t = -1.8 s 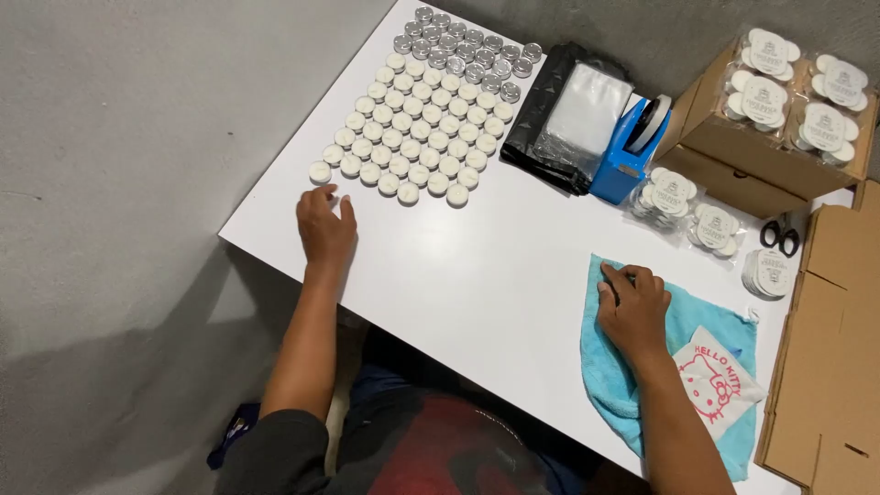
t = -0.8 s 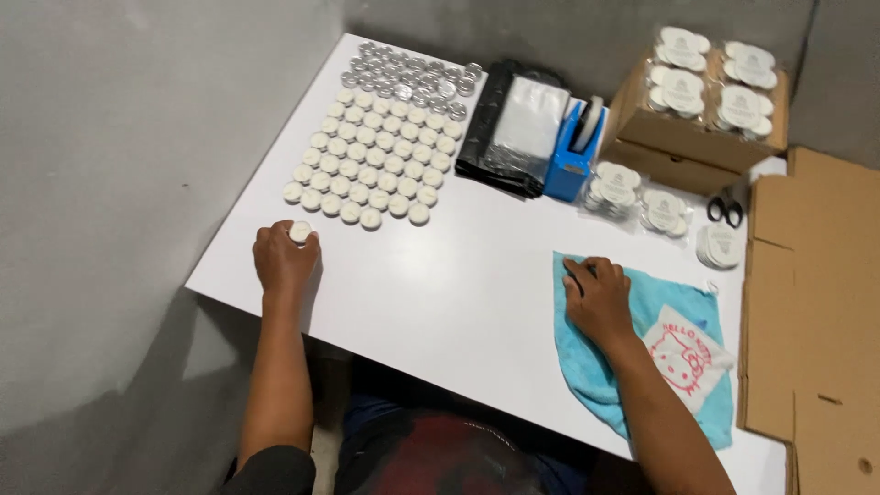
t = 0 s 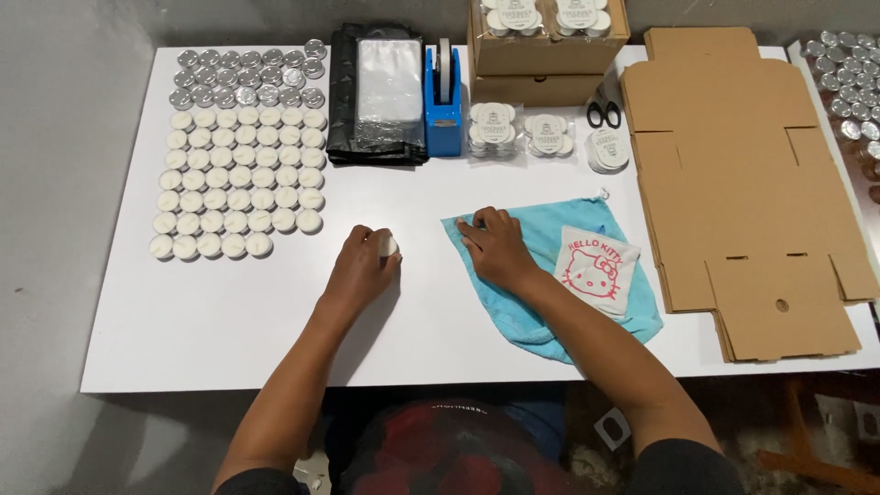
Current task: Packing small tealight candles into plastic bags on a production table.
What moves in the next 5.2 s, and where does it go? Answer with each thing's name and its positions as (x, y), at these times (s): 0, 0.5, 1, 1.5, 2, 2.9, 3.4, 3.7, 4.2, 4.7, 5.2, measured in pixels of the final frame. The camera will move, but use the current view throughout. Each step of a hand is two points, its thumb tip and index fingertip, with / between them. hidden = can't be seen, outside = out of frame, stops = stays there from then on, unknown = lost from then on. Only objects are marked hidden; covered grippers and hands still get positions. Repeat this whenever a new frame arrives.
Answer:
white tealight candle: (388, 246) (428, 237) (426, 248) (436, 236) (436, 229) (436, 238) (436, 234) (442, 242) (442, 236) (442, 195) (456, 180)
turquoise Hello Kitty cloth pouch: (560, 278) (554, 278) (545, 276) (546, 279) (544, 278) (544, 280) (543, 278) (544, 278) (547, 282) (575, 288) (576, 287)
left hand: (394, 259)/(386, 235) (435, 251)/(432, 223) (433, 260)/(435, 247) (438, 236)/(439, 217) (442, 227)/(436, 215) (440, 239)/(441, 217) (443, 235)/(440, 220) (447, 243)/(449, 229) (447, 242)/(440, 220) (444, 207)/(432, 179) (459, 191)/(446, 160)
right hand: (466, 239)/(462, 230) (462, 228)/(454, 229) (446, 244)/(438, 236) (453, 233)/(444, 228) (447, 241)/(444, 231) (453, 234)/(445, 227) (447, 242)/(441, 233) (457, 232)/(448, 223) (453, 248)/(446, 244) (495, 228)/(491, 226) (494, 229)/(490, 228)

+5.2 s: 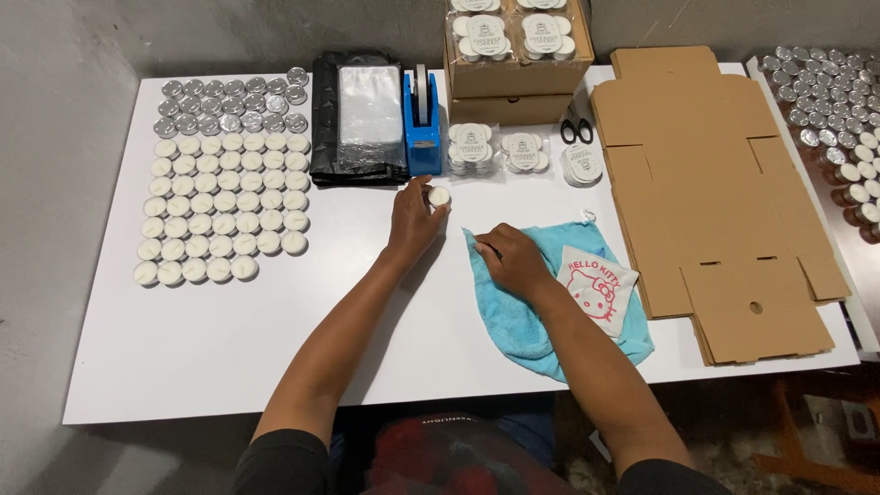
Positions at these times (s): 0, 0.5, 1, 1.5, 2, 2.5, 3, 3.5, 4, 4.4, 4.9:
white tealight candle: (243, 268) (243, 268) (243, 268) (243, 268) (241, 265) (258, 276) (316, 264) (373, 243) (400, 249) (421, 262) (423, 269)
turquoise Hello Kitty cloth pouch: (558, 296) (558, 297) (555, 298) (553, 296) (553, 295) (555, 298) (557, 297) (557, 294) (546, 296) (530, 293) (526, 294)
left hand: (442, 207)/(429, 177) (417, 236)/(401, 209) (350, 273)/(333, 254) (259, 281)/(224, 268) (253, 269)/(226, 256) (270, 284)/(251, 270) (322, 273)/(306, 258) (378, 253)/(365, 233) (402, 261)/(395, 236) (427, 275)/(423, 258) (427, 286)/(430, 269)
right hand: (477, 243)/(473, 242) (478, 242)/(474, 240) (476, 242)/(476, 241) (480, 242)/(478, 241) (480, 247)/(475, 239) (476, 244)/(473, 242) (477, 242)/(471, 240) (475, 243)/(470, 241) (458, 251)/(452, 247) (441, 254)/(433, 252) (436, 273)/(425, 272)

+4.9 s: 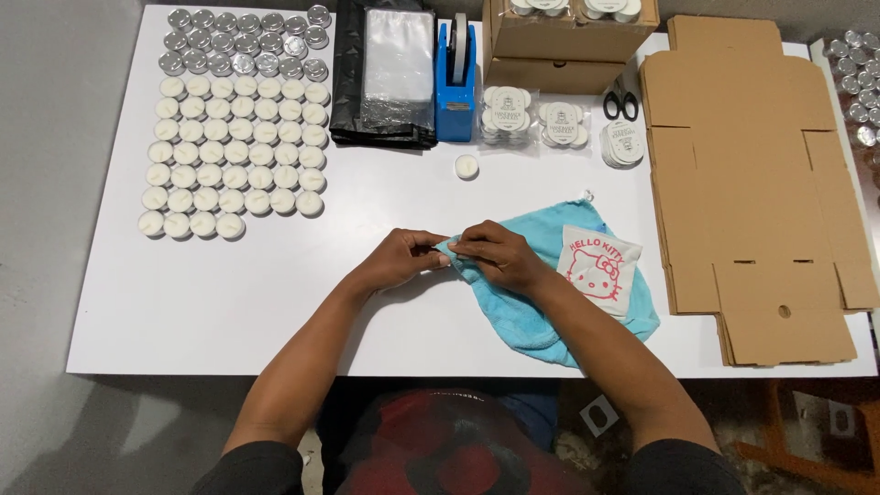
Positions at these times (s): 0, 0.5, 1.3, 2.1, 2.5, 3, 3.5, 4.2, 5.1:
left hand: (451, 262)/(454, 244) (449, 257)/(450, 242) (445, 242)/(446, 214) (457, 246)/(456, 237) (456, 252)/(460, 238) (441, 238)/(445, 219) (448, 232)/(444, 220) (456, 247)/(458, 238) (449, 236)/(448, 219)
right hand: (462, 249)/(452, 248) (466, 238)/(455, 234) (466, 236)/(457, 233) (459, 243)/(454, 240) (467, 232)/(455, 230) (468, 236)/(459, 235) (460, 243)/(454, 239) (468, 233)/(457, 229) (461, 242)/(455, 240)

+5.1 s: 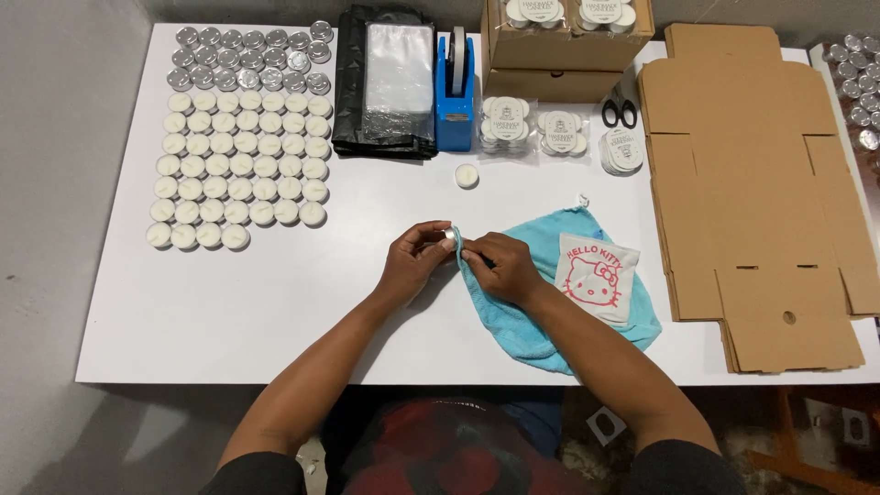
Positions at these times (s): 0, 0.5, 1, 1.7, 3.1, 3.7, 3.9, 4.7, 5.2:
white tealight candle: (450, 239) (456, 250) (453, 237) (433, 200) (433, 174) stops
turquoise Hello Kitty cloth pouch: (558, 287) (559, 288) (562, 289) (589, 293) stops
left hand: (450, 243)/(449, 226) (463, 255)/(461, 233) (455, 248)/(451, 221) (435, 213)/(424, 182) (379, 238)/(365, 217) (269, 250)/(250, 240) (249, 248)/(223, 236) (243, 244)/(222, 232) (254, 250)/(231, 240)
right hand: (462, 249)/(456, 247) (467, 241)/(457, 235) (467, 244)/(459, 241) (516, 226)/(514, 225) (524, 222)/(521, 219) stops

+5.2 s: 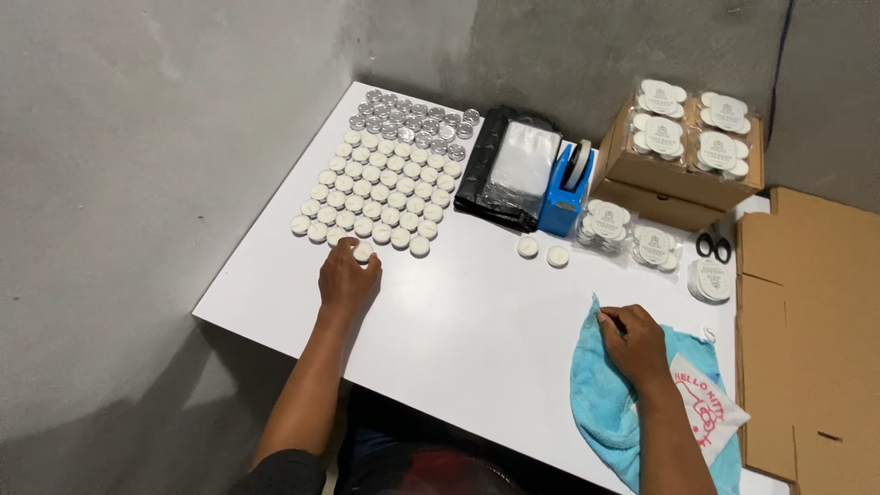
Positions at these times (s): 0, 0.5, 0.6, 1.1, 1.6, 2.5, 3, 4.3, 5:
white tealight candle: (363, 252) (402, 261) (412, 261) (461, 272) (515, 284) (524, 307) (528, 311) stops
turquoise Hello Kitty cloth pouch: (653, 400) (656, 404) (657, 404) (653, 402) (650, 398) (631, 381) stops
left hand: (369, 258)/(354, 245) (410, 270)/(396, 253) (417, 270)/(405, 252) (464, 281)/(458, 260) (517, 293)/(513, 272) (525, 317)/(533, 303) (530, 318)/(537, 290) (538, 314)/(542, 303) (538, 316)/(540, 302)
right hand: (602, 315)/(602, 313) (602, 313)/(598, 308) (603, 313)/(599, 306) (591, 315)/(590, 308) (571, 313)/(569, 312) (544, 316)/(537, 312) (551, 303)/(542, 294) (556, 302)/(547, 297) (553, 306)/(550, 299)

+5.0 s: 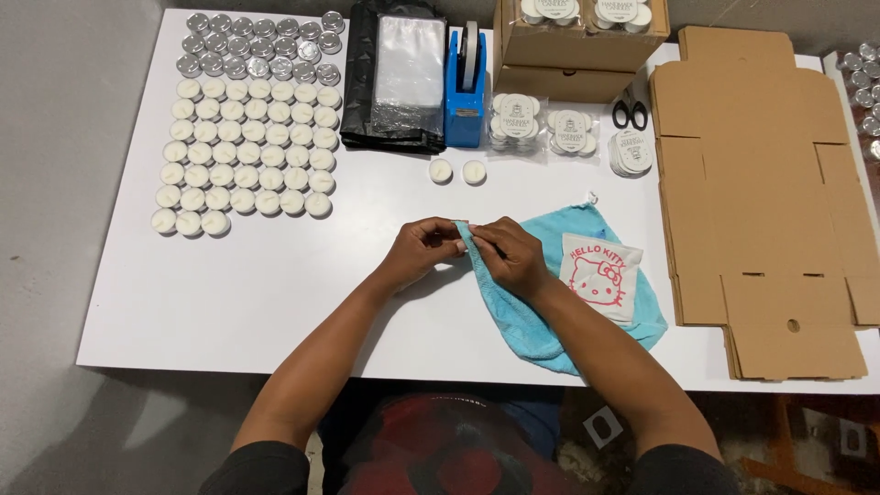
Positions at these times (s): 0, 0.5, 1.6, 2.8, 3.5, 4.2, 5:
white tealight candle: (459, 242) (460, 230) (414, 169) stops
white tealight candle: (214, 223) (214, 223) (214, 223) (210, 224) (277, 231) (411, 214) (447, 239)
turquoise Hello Kitty cloth pouch: (567, 286) (568, 289) (601, 296) (587, 270) (601, 297) (600, 293) (563, 284)
left hand: (464, 248)/(463, 231) (463, 242)/(463, 219) (407, 202)/(398, 178) (232, 226)/(202, 214) (294, 238)/(270, 225) (406, 229)/(403, 201) (448, 250)/(449, 224)
right hand: (474, 236)/(469, 230) (476, 232)/(468, 225) (529, 227)/(524, 223) (532, 231)/(524, 220) (527, 229)/(520, 221) (515, 225)/(512, 222) (470, 234)/(462, 233)

